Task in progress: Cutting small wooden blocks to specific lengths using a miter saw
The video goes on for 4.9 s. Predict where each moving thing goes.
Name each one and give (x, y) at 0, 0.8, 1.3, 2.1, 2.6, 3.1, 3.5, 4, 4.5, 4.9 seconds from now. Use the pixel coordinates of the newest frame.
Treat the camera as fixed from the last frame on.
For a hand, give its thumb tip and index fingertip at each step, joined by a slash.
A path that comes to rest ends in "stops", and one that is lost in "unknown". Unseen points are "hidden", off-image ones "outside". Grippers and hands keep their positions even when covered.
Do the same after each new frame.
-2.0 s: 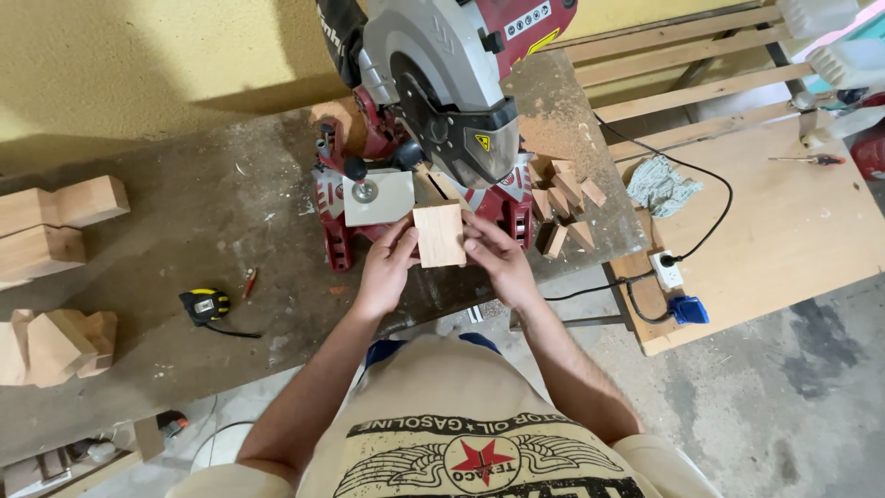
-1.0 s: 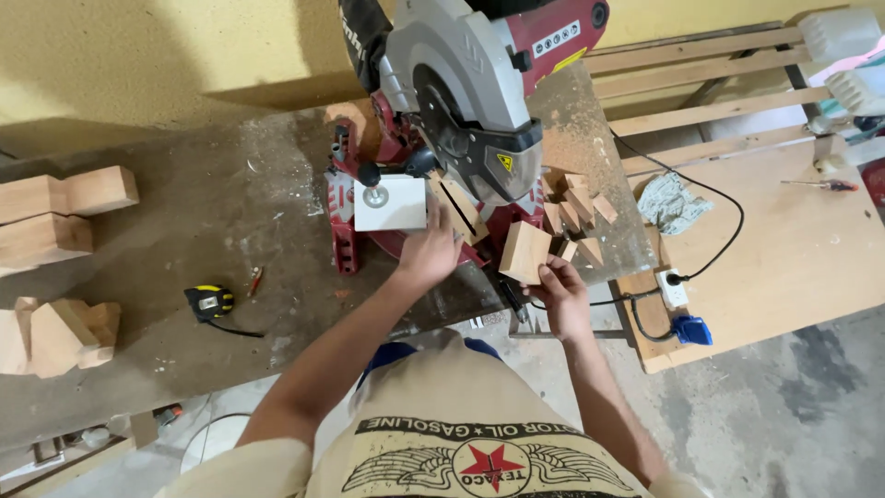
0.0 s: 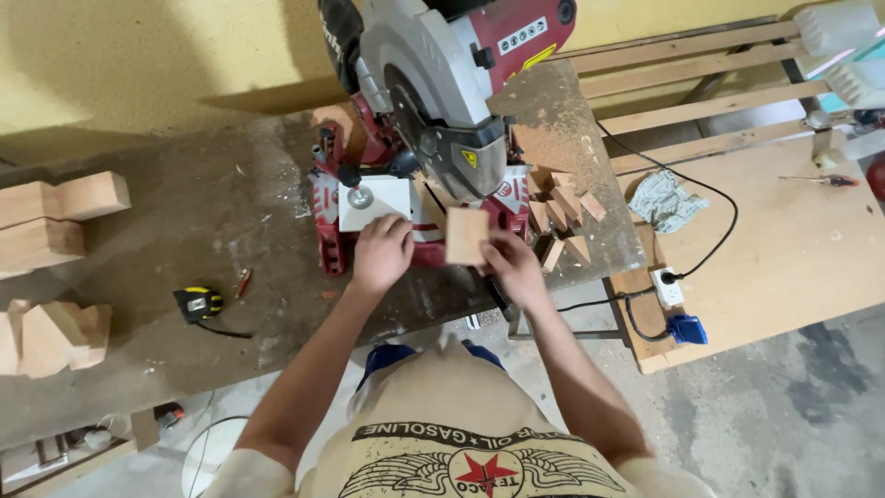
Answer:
small wooden block: (466, 237) (428, 198) (427, 198) (438, 202) stops
red and grey miter saw head: (436, 90) (436, 90) (436, 90) (436, 90) (452, 116) (465, 151) (462, 151) (458, 144) (463, 154) (463, 153)
left hand: (416, 234)/(414, 225) (402, 226)/(400, 212) (427, 227)/(421, 207) (434, 222)/(432, 216) (432, 221)/(428, 213) (434, 221)/(429, 209) stops
right hand: (483, 246)/(486, 235) (433, 225)/(446, 197) (434, 226)/(445, 204) unknown

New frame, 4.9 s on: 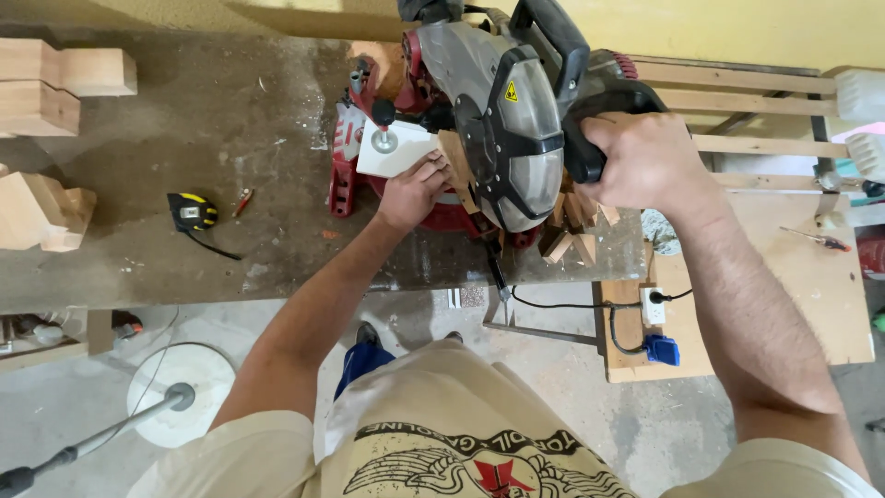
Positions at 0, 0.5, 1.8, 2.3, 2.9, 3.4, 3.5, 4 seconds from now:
small wooden block: (454, 156) (452, 156) (452, 154) (452, 153) (450, 152) (453, 156) (454, 155) (437, 223)
red and grey miter saw head: (498, 115) (496, 118) (494, 126) (493, 127) (491, 128) (509, 65) (506, 53) (498, 36)
wedge-shaped wood offcut: hidden hidden hidden hidden hidden (472, 154) (472, 154) (490, 188)
left hand: (451, 180)/(451, 169) (450, 182)/(451, 169) (452, 176)/(451, 167) (452, 175)/(451, 166) (453, 174)/(451, 166) (448, 177)/(449, 171) (458, 184)/(449, 167) (424, 221)/(416, 216)
right hand: (589, 188)/(602, 152) (583, 191)/(595, 163) (568, 217)/(580, 182) (558, 210)/(572, 179) (561, 218)/(566, 177) outside (634, 4)/outside (476, 192)/(481, 186)

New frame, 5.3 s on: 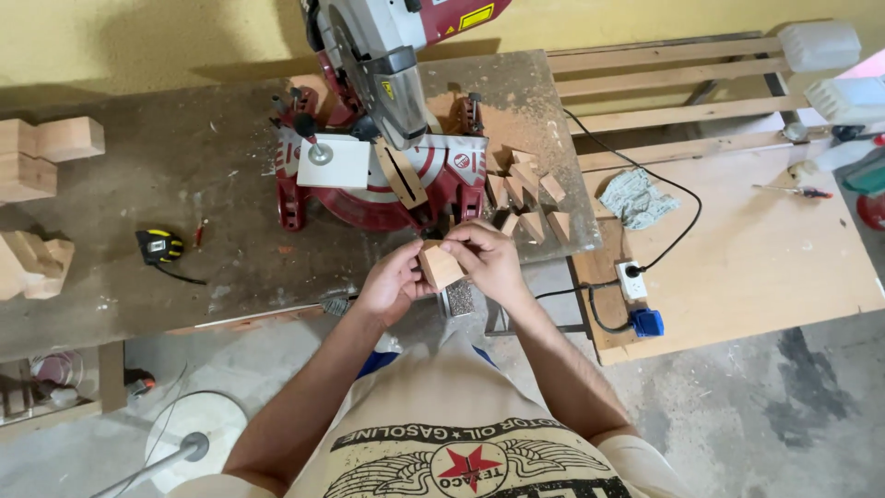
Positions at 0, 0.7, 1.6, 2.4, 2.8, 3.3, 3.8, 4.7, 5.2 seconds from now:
small wooden block: (441, 264) (426, 255) outside outside (1, 264) stops
small wooden block: (69, 138) (69, 138) (69, 138) (95, 138) (183, 157) (340, 236) (435, 251) (392, 257) (392, 249)
left hand: (421, 241)/(436, 250) (397, 253)/(406, 248) (13, 274)/outside (94, 140)/(90, 107) (157, 151)/(159, 135) (333, 242)/(328, 195) (409, 257)/(407, 252) (377, 272)/(374, 229) (378, 267)/(370, 229)
right hand: (443, 245)/(445, 243) (443, 227)/(437, 224) (302, 261)/(314, 263) (298, 257)/(303, 263) (287, 243)/(287, 252) (342, 255)/(351, 224) (439, 269)/(445, 248) (411, 281)/(434, 231) (400, 263)/(418, 228)

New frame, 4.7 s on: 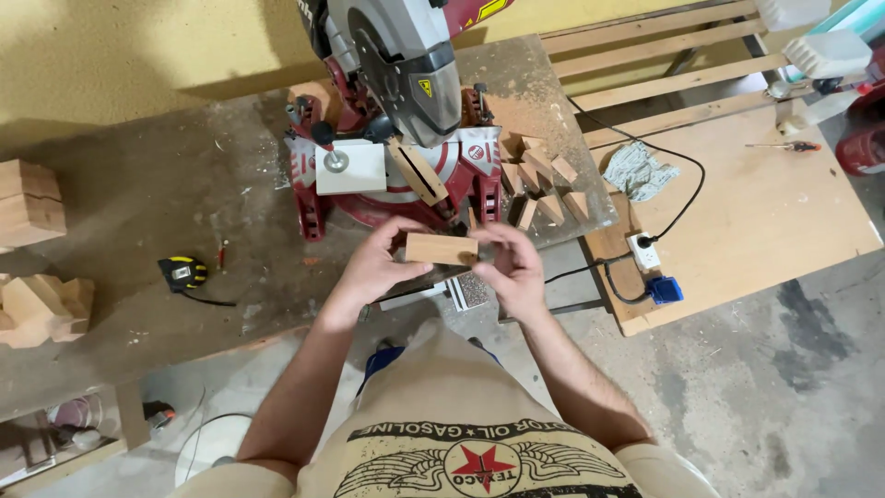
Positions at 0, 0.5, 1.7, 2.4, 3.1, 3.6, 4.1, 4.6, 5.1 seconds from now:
small wooden block: (441, 250) (436, 243) (425, 236) (412, 219) (411, 169) (398, 161) (402, 161) stops
left hand: (428, 267)/(420, 225) (427, 262)/(416, 225) (422, 222)/(400, 194) (399, 224)/(393, 204) (375, 199)/(370, 184) (375, 191)/(369, 175) (379, 190)/(369, 173) (403, 178)/(400, 170) (405, 178)/(403, 171)
right hand: (469, 270)/(486, 219) (448, 255)/(462, 219) (442, 253)/(443, 224) (446, 212)/(436, 207) (418, 178)/(428, 177) (405, 184)/(414, 157) (416, 185)/(421, 166) (416, 185)/(421, 164) (501, 39)/(509, 48)

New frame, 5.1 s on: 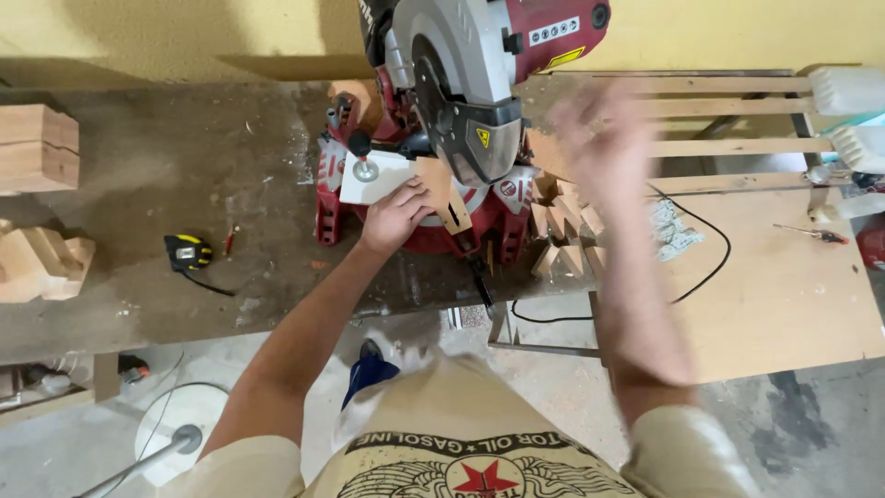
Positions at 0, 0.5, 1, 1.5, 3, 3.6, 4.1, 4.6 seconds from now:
red and grey miter saw head: (460, 76) (465, 101) (468, 137) (467, 141) (469, 139) (470, 142) (468, 147) (467, 151)
right hand: (564, 102)/(571, 113) (538, 89)/(518, 35) (562, 195)/(575, 167) (553, 201)/(561, 173) (563, 195)/(573, 163) (562, 203)/(568, 171) (556, 209)/(563, 182) (546, 216)/(555, 189)

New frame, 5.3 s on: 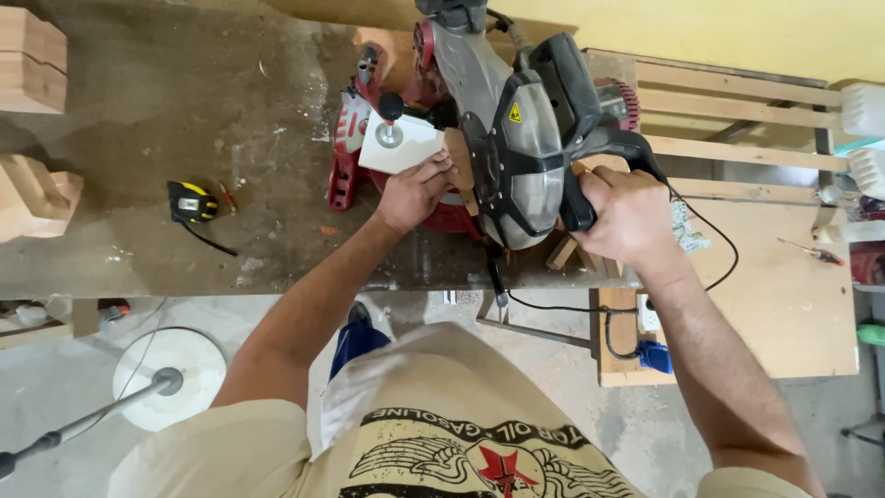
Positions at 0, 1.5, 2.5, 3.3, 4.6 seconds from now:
small wooden block: (458, 156) (453, 155) (454, 160) (454, 173) (444, 269)
red and grey miter saw head: (499, 133) (499, 134) (515, 100) (513, 44) (513, 44)
left hand: (454, 179)/(456, 173) (455, 185)/(456, 174) (451, 184)/(451, 172) (452, 188)/(452, 179) (405, 250)/(427, 246)
right hand: (570, 213)/(584, 191) (557, 212)/(562, 189) (609, 119)/(634, 77) (459, 163)/(475, 169) (470, 261)/(471, 243)

